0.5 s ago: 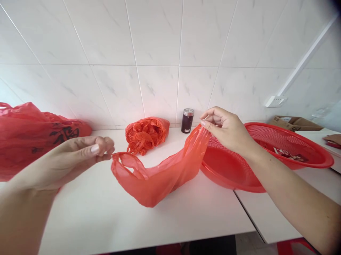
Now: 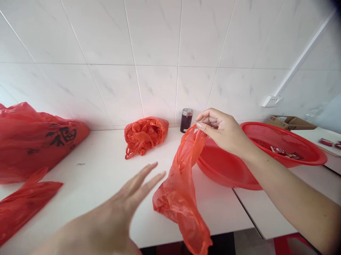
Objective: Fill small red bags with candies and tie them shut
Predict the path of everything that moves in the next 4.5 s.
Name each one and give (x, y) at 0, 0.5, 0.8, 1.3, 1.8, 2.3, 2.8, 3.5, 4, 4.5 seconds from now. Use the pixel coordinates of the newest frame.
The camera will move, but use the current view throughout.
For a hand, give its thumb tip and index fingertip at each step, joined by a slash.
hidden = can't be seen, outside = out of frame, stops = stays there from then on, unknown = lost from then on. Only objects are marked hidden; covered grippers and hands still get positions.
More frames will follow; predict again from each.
small red plastic bag with candies: (178, 195) (184, 193) (198, 234) (173, 222) (167, 200) (167, 197) (166, 174) (168, 188) (164, 185) (164, 186)
left hand: (167, 226)/(163, 162) outside (157, 164)/(159, 180) (152, 162)/(149, 167) (167, 151)/(161, 173) (167, 149)/(163, 169) (169, 165)/(169, 170) (155, 162)/(160, 157) (133, 172)/(138, 172) (148, 169)/(149, 174)
right hand: (197, 124)/(197, 123) (202, 124)/(202, 124) (192, 161)/(183, 152) (224, 183)/(221, 188) (165, 155)/(156, 143) (169, 148)/(169, 150) (175, 147)/(169, 140) (179, 149)/(179, 149) (177, 162)/(175, 161) (175, 171)/(174, 170)

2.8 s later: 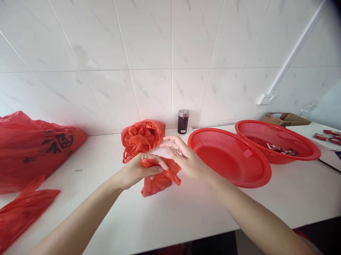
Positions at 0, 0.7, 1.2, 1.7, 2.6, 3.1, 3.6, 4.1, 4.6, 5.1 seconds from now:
small red plastic bag with candies: (160, 177) (164, 191) (161, 188) (161, 190) (159, 186) (160, 189) (154, 186) (144, 187) (137, 190) (23, 224)
left hand: (163, 168)/(164, 173) (150, 165)/(156, 160) (129, 176)/(135, 176) (145, 173)/(147, 178) (145, 165)/(146, 169) (152, 170)/(156, 173) (139, 169)/(142, 170) (129, 157)/(128, 159) (133, 180)/(134, 180) (36, 193)/(23, 193)
right hand: (168, 150)/(162, 144) (174, 152)/(174, 152) (173, 164)/(171, 163) (172, 173)/(172, 173) (169, 168)/(168, 170) (168, 177)/(163, 176) (165, 175)/(160, 176) (162, 179)/(155, 177) (169, 169)/(166, 167) (168, 169)/(166, 170)

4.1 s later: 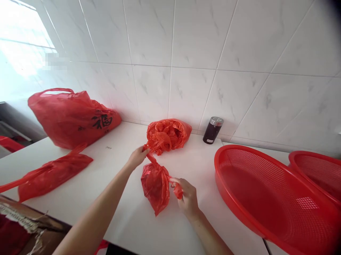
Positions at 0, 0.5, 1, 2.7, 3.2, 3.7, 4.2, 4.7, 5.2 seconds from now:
small red plastic bag with candies: (156, 186) (149, 187) (66, 176) hidden hidden hidden hidden hidden hidden
empty red plastic basket: (277, 198) (277, 198) (277, 198) (275, 203) (326, 172) stops
red plastic basket with candies: (320, 174) hidden hidden outside (293, 207) (251, 210) (248, 189) stops
small empty red plastic bag: hidden hidden hidden hidden hidden (157, 147) (179, 211) (174, 210) (178, 215)
left hand: (149, 150)/(148, 151) (148, 175)/(149, 175) (78, 156)/(72, 152) (250, 201)/(245, 186) (188, 162)/(191, 159) (163, 149)/(166, 144) (169, 181)/(175, 172) (175, 150)/(177, 144) (175, 182)/(179, 171)
right hand: (177, 186)/(169, 180) (186, 178)/(183, 174) (185, 177)/(182, 177) outside unknown

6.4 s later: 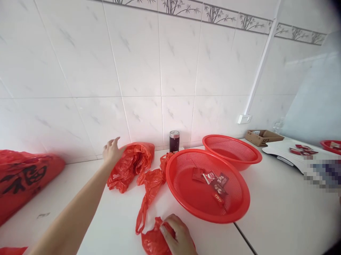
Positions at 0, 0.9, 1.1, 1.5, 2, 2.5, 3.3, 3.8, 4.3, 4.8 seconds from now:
small empty red plastic bag: (156, 239) (157, 240) (157, 242) (158, 242) (165, 234) (163, 250) (158, 241) outside outside outside
red bag stuffed with spare bags: (131, 163) (129, 159) (126, 164) (119, 164) stops
crumpled red plastic bag: (151, 190) (151, 190) (151, 190) (151, 167) (152, 171) stops
left hand: (128, 146)/(124, 141) (120, 160)/(111, 160) (123, 161)/(116, 154) (161, 181)/(160, 173) (166, 239)/(160, 211) outside/(146, 232) outside/(160, 246) (111, 247)/(111, 241) outside (122, 237)/(122, 245)
right hand: (163, 225)/(162, 232) (163, 225)/(162, 233) (162, 226)/(162, 234) (162, 226)/(161, 234) (173, 214)/(166, 218) (175, 214)/(166, 211) (170, 217)/(171, 200) (173, 249)/(167, 238) outside/(166, 236) outside/(158, 245)

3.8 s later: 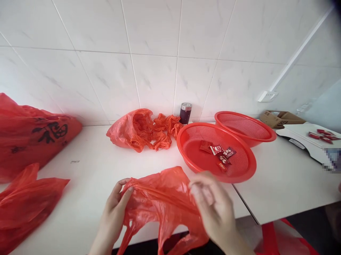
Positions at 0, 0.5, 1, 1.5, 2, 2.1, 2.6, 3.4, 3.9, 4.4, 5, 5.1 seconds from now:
small empty red plastic bag: (163, 202) (151, 197) (163, 199) (169, 205) (159, 190) (159, 191) (162, 191) (163, 195) (163, 196) (165, 195) (161, 197) (162, 199)
red and gold candy packet: hidden hidden hidden (268, 159) (258, 162) (255, 161) (243, 151) (161, 158) (161, 160) (161, 156) (163, 160) (164, 157)
left hand: (135, 185)/(133, 182) (118, 198)/(119, 199) (139, 182)/(140, 187) (141, 193)/(145, 192) (136, 183)/(137, 179) (136, 183)/(137, 179) (139, 170)/(139, 180) (155, 157)/(154, 167) (157, 158)/(155, 168) (155, 157)/(156, 166) (158, 159)/(157, 169) (164, 165)/(165, 170)
right hand: (190, 191)/(185, 184) (184, 201)/(175, 185) (179, 218)/(169, 190) (196, 203)/(189, 195) (254, 161)/(258, 160) (253, 162)/(253, 160) (241, 158)/(249, 143) (169, 153)/(164, 160) (168, 154)/(162, 164) (168, 153)/(165, 163) (166, 154)/(164, 161) (168, 152)/(166, 160)

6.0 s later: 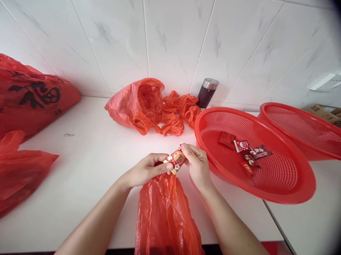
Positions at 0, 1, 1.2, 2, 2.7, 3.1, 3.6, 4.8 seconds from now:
small empty red plastic bag: (165, 215) (169, 216) (172, 215) (169, 214) (168, 215) (169, 214) (172, 206) (172, 205)
red and gold candy packet: (176, 159) (176, 157) (174, 155) (174, 154) (175, 154) (178, 153) (172, 146) (176, 148)
left hand: (175, 166)/(172, 176) (168, 156)/(163, 168) (166, 152)/(162, 164) (166, 158)/(161, 173) (165, 157)/(161, 172) (171, 158)/(169, 170) (158, 144)/(169, 153) (164, 150)/(171, 160)
right hand: (183, 144)/(188, 162) (187, 145)/(194, 166) (187, 146)/(189, 171) (186, 147)/(190, 172) (188, 146)/(190, 172) (191, 147)/(189, 168) (178, 155)/(176, 159) (189, 147)/(194, 141)

